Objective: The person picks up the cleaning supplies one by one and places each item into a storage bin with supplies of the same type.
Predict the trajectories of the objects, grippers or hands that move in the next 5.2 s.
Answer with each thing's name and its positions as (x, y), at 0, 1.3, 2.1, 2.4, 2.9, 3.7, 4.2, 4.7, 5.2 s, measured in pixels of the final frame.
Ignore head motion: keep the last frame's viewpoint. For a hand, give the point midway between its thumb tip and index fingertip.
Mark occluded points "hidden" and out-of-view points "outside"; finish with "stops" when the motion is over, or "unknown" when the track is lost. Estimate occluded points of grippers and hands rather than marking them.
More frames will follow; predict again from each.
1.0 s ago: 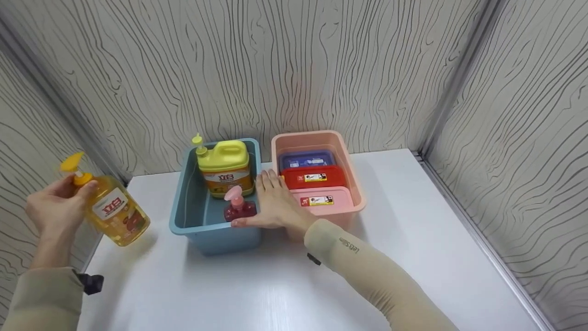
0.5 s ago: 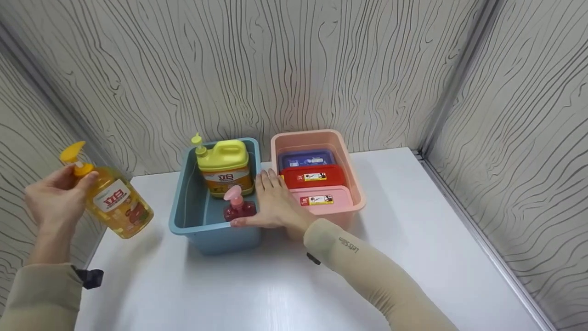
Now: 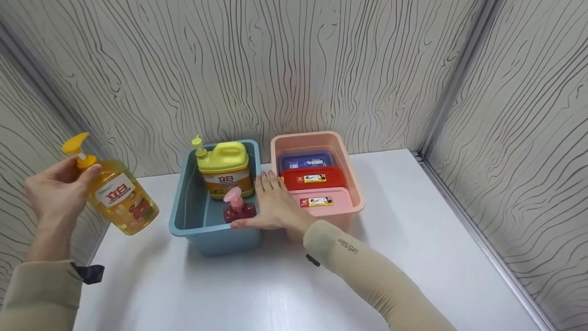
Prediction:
orange dish soap pump bottle: (119, 194) (134, 181) (153, 177) (161, 178) (174, 179) (186, 185) (187, 190) (190, 193) (192, 197)
left hand: (97, 168) (115, 152) (138, 148) (148, 147) (163, 148) (180, 156) (183, 161) (188, 167) (193, 174)

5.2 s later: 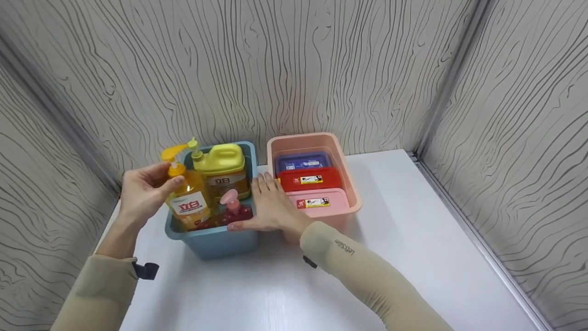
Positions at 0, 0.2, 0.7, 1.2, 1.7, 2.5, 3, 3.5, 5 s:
orange dish soap pump bottle: (188, 200) (189, 202) (190, 206) (192, 208) (194, 210) (197, 213) stops
left hand: (189, 176) (189, 180) (192, 187) (197, 192) (198, 199) (202, 205) (204, 207) (205, 209) (192, 208)

